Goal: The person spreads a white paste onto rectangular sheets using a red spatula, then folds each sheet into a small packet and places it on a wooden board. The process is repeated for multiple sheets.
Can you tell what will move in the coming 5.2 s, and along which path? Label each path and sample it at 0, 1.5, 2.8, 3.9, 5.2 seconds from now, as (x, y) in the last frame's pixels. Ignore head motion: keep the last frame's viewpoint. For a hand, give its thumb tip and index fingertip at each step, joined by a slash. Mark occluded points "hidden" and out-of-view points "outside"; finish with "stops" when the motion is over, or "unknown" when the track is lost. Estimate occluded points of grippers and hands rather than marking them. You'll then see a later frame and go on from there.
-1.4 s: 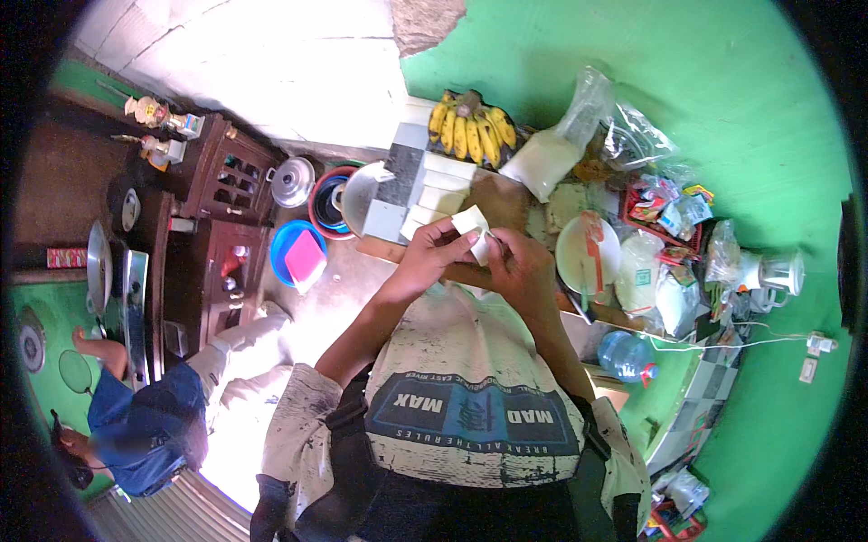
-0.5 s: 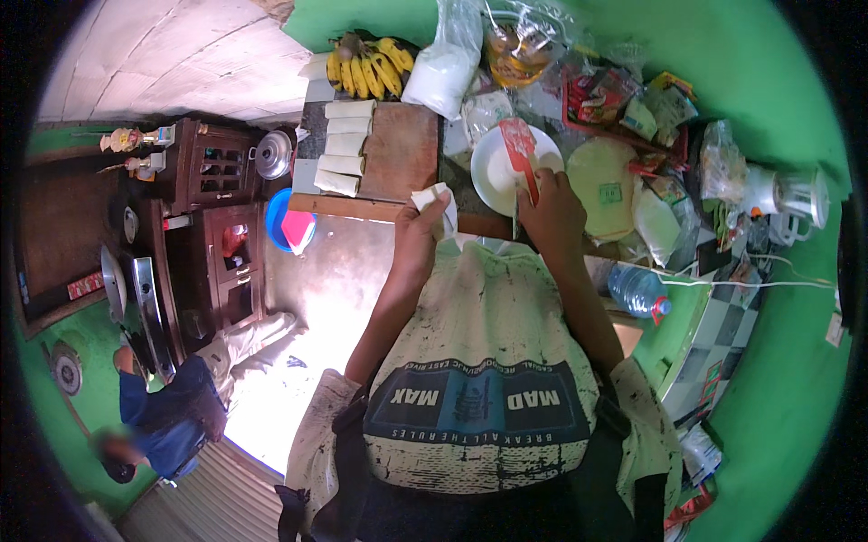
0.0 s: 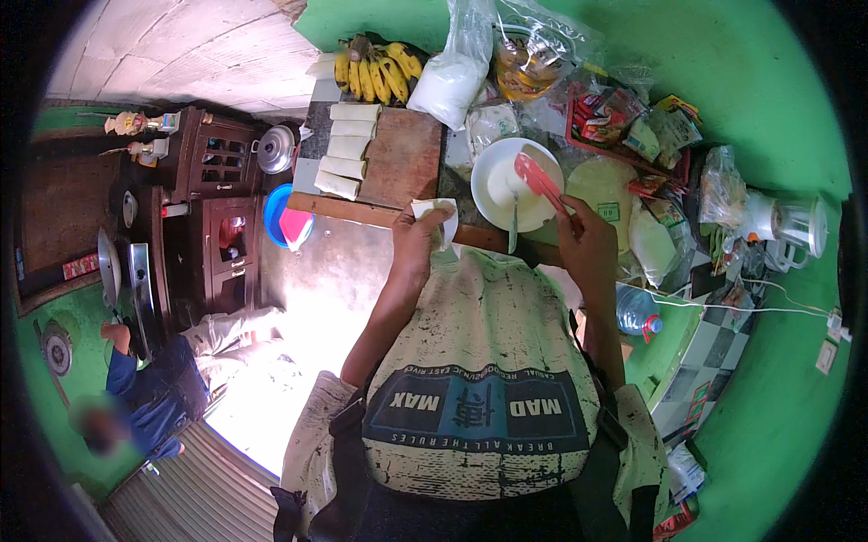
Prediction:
red spatula: (542, 184) (558, 195) (546, 187) (541, 212) (551, 177)
folded white pastry wrapper packet: (437, 217) (490, 190) (491, 195) (480, 186) (481, 198)
left hand: (447, 209)/(445, 201) (486, 187)/(484, 180) (477, 183)/(483, 175) (463, 174)/(469, 166) (458, 188)/(472, 175)
right hand: (565, 217)/(565, 201) (598, 221)/(589, 209) (608, 210)/(591, 198) (603, 223)/(586, 216) (613, 216)/(595, 200)

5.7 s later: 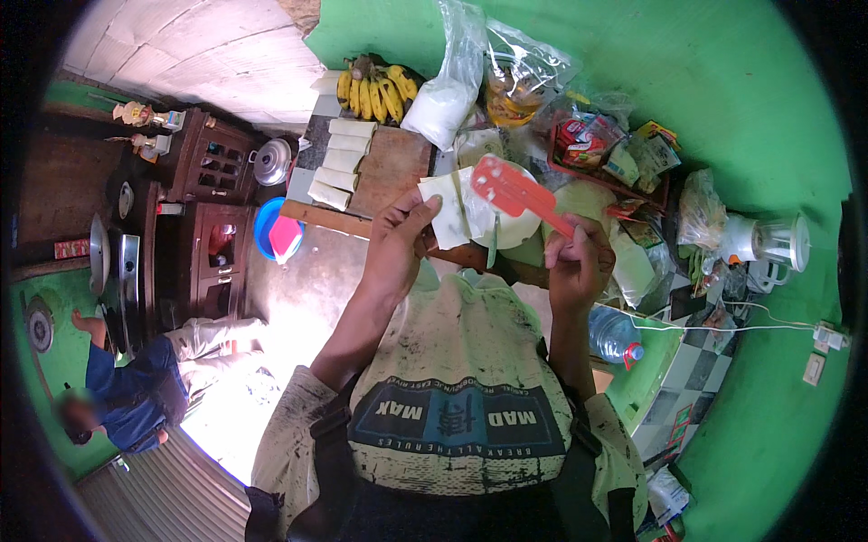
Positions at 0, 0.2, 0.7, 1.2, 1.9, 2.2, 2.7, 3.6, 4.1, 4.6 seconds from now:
red spatula: (521, 196) (504, 214) (507, 220) (505, 210) (532, 209) (543, 224) (548, 222) (516, 246) (526, 240) (520, 237)
folded white pastry wrapper packet: (454, 207) (441, 198) (451, 191) (448, 192) (429, 200) (435, 200) (455, 203) (456, 207) (450, 215) (447, 220)
left hand: (431, 200)/(446, 192) (418, 188)/(432, 184) (429, 175)/(442, 170) (427, 177)/(438, 168) (407, 191)/(416, 188) (415, 190)/(425, 184) (438, 193)/(447, 187) (430, 194)/(447, 191) (422, 202)/(438, 195) (419, 208)/(436, 204)
right hand: (583, 231)/(565, 216) (563, 235)/(545, 225) (565, 232)/(546, 223) (561, 226)/(544, 218) (561, 217)/(553, 219) (571, 237)/(564, 234) (602, 239)/(587, 239) (581, 251)/(565, 254) (589, 254)/(576, 254) (579, 246)/(565, 251)

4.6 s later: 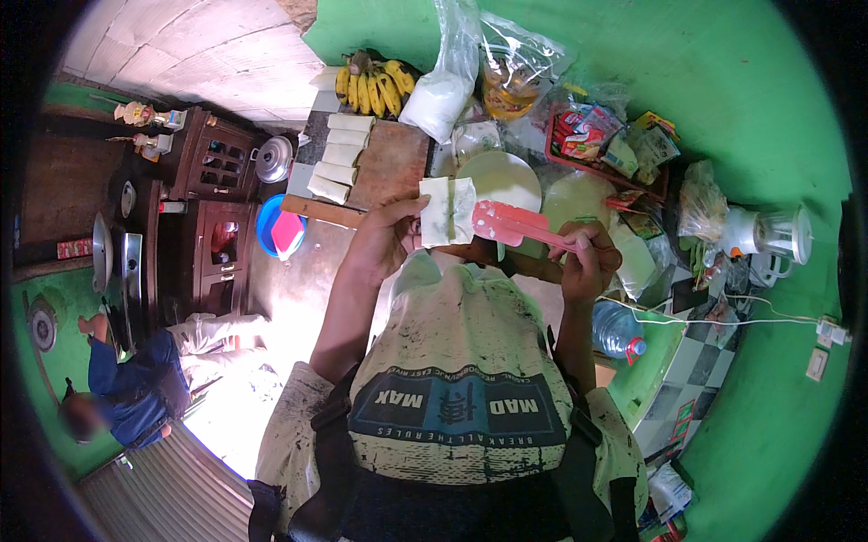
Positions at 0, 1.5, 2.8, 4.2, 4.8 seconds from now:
red spatula: (519, 228) (504, 236) (507, 217) (499, 220) (507, 204)
folded white pastry wrapper packet: (446, 211) (437, 203) (442, 228) (410, 214) (422, 221)
left hand: (418, 199)/(435, 195) (409, 193)/(424, 187) (416, 218)/(439, 212) (394, 206)/(405, 198) (411, 218)/(410, 204)
right hand: (579, 236)/(565, 241) (568, 248)/(556, 251) (538, 264)/(538, 243) (529, 246)/(526, 236) (539, 230)/(559, 216)

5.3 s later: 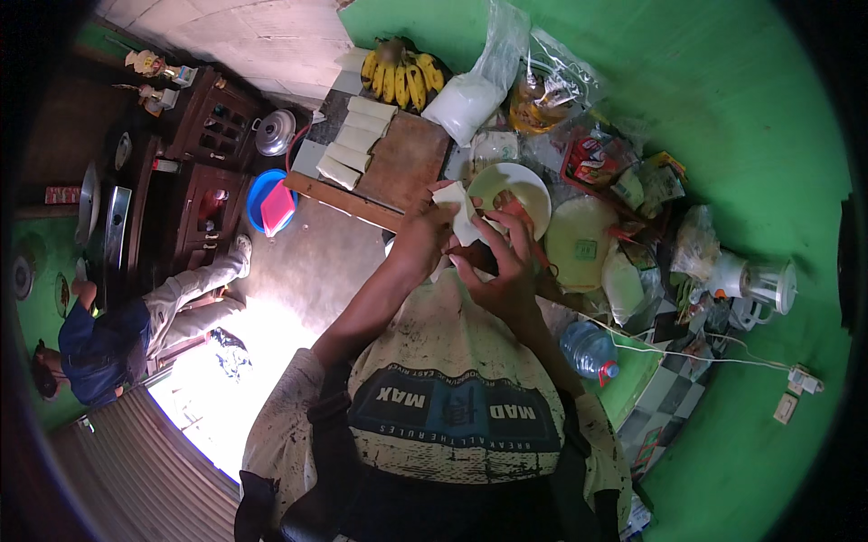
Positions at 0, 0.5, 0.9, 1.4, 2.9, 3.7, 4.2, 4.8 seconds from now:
folded white pastry wrapper packet: (458, 213) (462, 219) (468, 226) (464, 233) (345, 157) stops
folded white pastry wrapper packet: hidden hidden hidden hidden (351, 62) (338, 81) (341, 129) (405, 156)
left hand: (456, 205)/(454, 186) (461, 204)/(464, 196) (463, 200)/(472, 201) (456, 203)/(467, 206) (347, 78)/(356, 58) (328, 87)/(333, 82) (338, 128)/(344, 128) (397, 148)/(403, 151)
right hand: (459, 262)/(478, 220) (495, 238)/(502, 220) (486, 234)/(475, 237) (476, 248)/(474, 239) (373, 193)/(364, 175) (377, 169)/(378, 156) (343, 139)/(351, 134) (415, 159)/(419, 161)

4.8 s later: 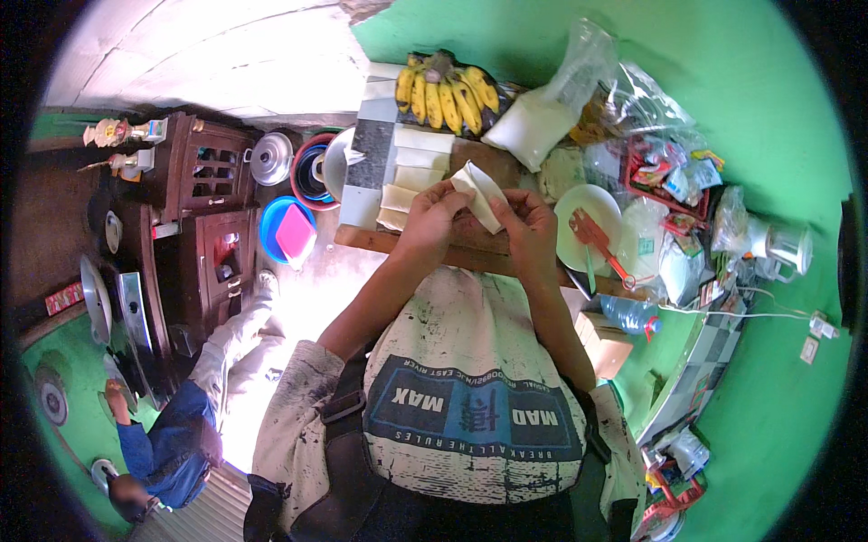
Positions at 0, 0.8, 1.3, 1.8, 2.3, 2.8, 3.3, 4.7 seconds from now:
red spatula: (597, 241) (597, 241) (603, 235) (626, 245) (624, 247) (632, 245) (627, 253) (609, 254)
folded white pastry wrapper packet: (480, 195) (522, 224) (526, 236) (553, 228) (577, 239) (583, 237) (584, 221) (566, 215)
left hand: (472, 189)/(473, 188) (529, 218)/(519, 207) (522, 231)/(521, 218) (554, 231)/(550, 215) (574, 234)/(570, 222) (579, 234)/(576, 219) (579, 218)/(575, 202) (559, 214)/(565, 206)
right hand: (495, 199)/(496, 198) (614, 266)/(632, 248) (617, 247)/(615, 238) (661, 264)/(652, 255) (666, 265)/(653, 257) (672, 264)/(660, 259) (668, 268)/(657, 265) (634, 316)/(626, 305)

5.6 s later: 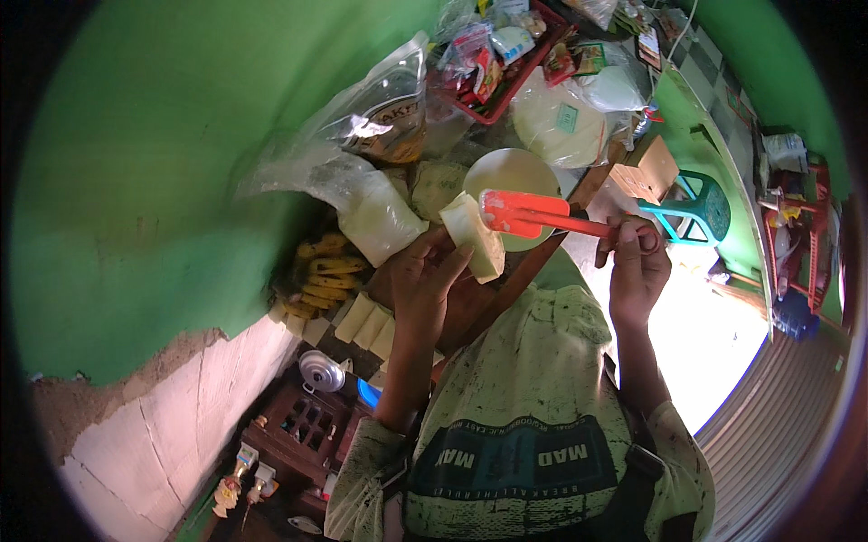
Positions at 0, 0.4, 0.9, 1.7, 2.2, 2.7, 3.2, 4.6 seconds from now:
red spatula: (540, 217) (524, 240) (498, 218) (466, 265) (471, 271) (488, 269) (500, 260) (491, 273)
folded white pastry wrapper packet: (473, 237) (447, 238) (409, 275) (385, 276) (385, 279) (393, 284) (384, 297) (391, 287)
left hand: (467, 248)/(465, 229) (437, 248)/(434, 228) (403, 288)/(395, 265) (379, 290)/(374, 268) (378, 293)/(375, 269) (385, 297)/(383, 274) (377, 310)/(372, 288) (396, 297)/(383, 277)
right hand: (626, 228)/(610, 225) (608, 224)/(599, 223) (586, 210)/(581, 212) (550, 246)/(543, 243) (552, 252)/(543, 246) (566, 245)/(560, 247) (585, 239)/(577, 248) (573, 256)/(569, 265)

